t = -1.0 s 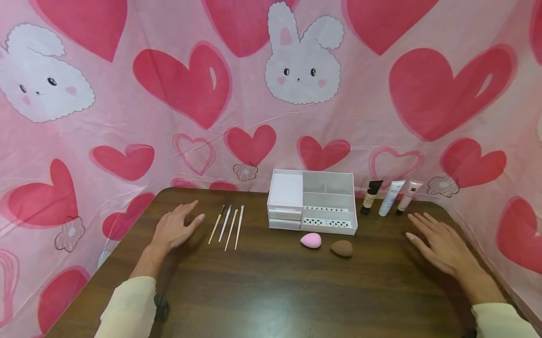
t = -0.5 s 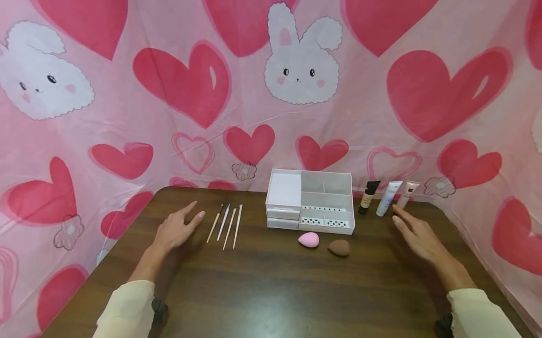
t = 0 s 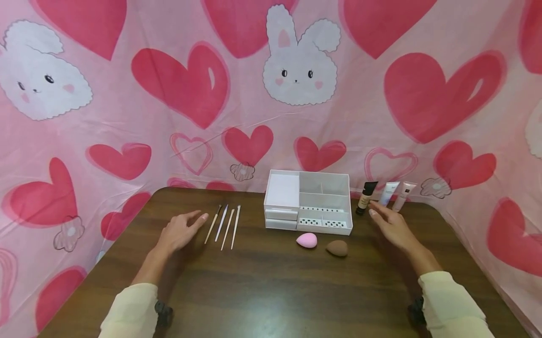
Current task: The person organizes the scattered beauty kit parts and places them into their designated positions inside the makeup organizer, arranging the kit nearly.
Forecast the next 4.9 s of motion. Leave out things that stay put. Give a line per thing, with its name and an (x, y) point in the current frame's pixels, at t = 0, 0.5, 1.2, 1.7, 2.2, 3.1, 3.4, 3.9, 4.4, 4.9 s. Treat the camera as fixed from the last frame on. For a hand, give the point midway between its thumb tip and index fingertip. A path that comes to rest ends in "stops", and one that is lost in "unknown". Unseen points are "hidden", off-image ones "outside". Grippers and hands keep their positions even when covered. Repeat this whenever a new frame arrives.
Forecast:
beige makeup brush with dark bristles: (213, 223) (213, 223) (213, 223) (213, 223) (212, 222) (209, 224) (209, 223) (214, 219) (220, 215) (224, 212)
left hand: (201, 214) (201, 221) (205, 232) (205, 236) (203, 238) (204, 240) (204, 242) (208, 236) (215, 233) (222, 228)
right hand: (373, 206) (360, 204) (350, 209) stops

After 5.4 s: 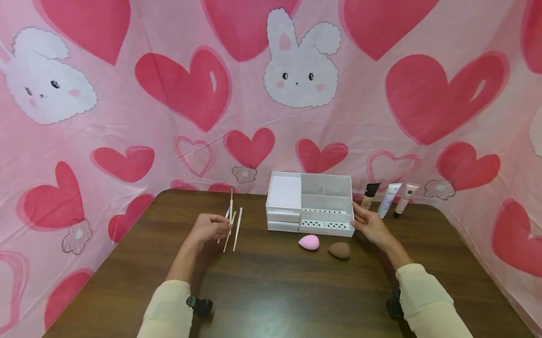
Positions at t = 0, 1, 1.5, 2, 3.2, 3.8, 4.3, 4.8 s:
beige makeup brush with dark bristles: (231, 208) (252, 203) (259, 197) (268, 191) (289, 182) (295, 181) (297, 186) (297, 190)
left hand: (229, 227) (250, 219) (258, 212) (266, 204) (286, 195) (293, 196) (295, 202) (295, 205)

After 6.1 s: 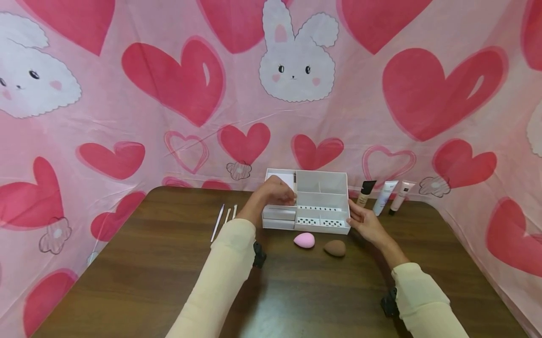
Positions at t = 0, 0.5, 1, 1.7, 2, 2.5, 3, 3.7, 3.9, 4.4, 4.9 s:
left hand: (296, 200) (290, 186) (272, 181) (243, 191) (235, 198) (223, 209) (214, 222) (212, 232) stops

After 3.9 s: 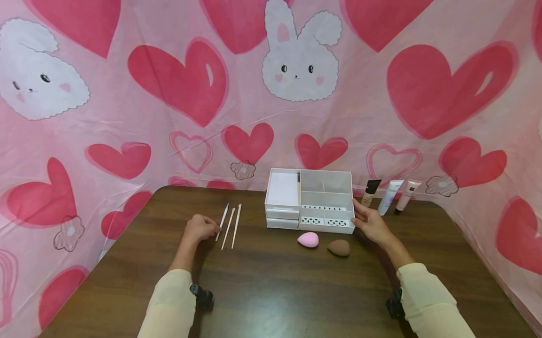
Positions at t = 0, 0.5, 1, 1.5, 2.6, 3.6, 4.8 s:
lavender-white makeup brush: (222, 222) (221, 222) (221, 223) (219, 221) (233, 208) (251, 197) (271, 179)
left hand: (216, 232) (215, 234) (216, 234) (217, 233) (232, 221) (251, 209) (273, 190)

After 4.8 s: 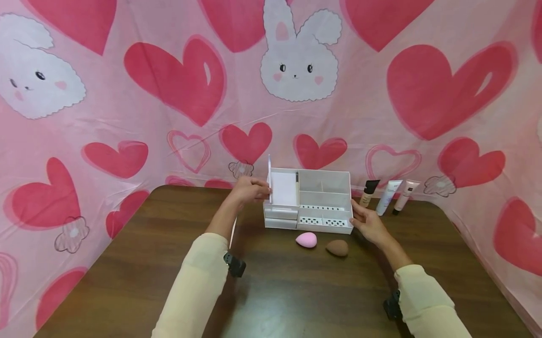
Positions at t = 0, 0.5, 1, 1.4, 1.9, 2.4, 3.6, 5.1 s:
lavender-white makeup brush: (269, 178) (281, 177) (286, 179) (289, 183) (291, 188) stops
left hand: (271, 190) (281, 189) (287, 194) (291, 197) (292, 200) (290, 200) (285, 193) (221, 228)

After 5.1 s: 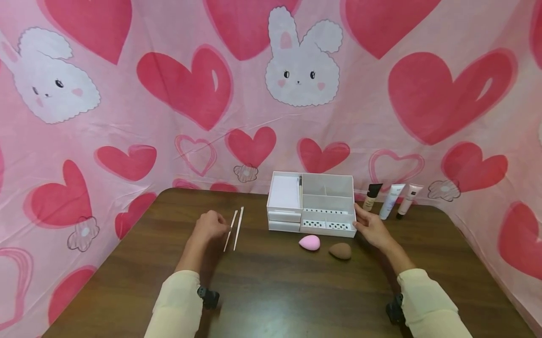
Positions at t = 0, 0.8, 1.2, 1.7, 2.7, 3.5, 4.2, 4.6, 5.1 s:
thin pale pink makeup brush: (230, 231) (226, 230) (226, 229) (229, 227) (241, 211) (254, 192) (270, 183) (279, 179) (283, 181)
left hand: (226, 230) (223, 238) (224, 240) (227, 240) (242, 221) (257, 203) (271, 193) (284, 191) (287, 196)

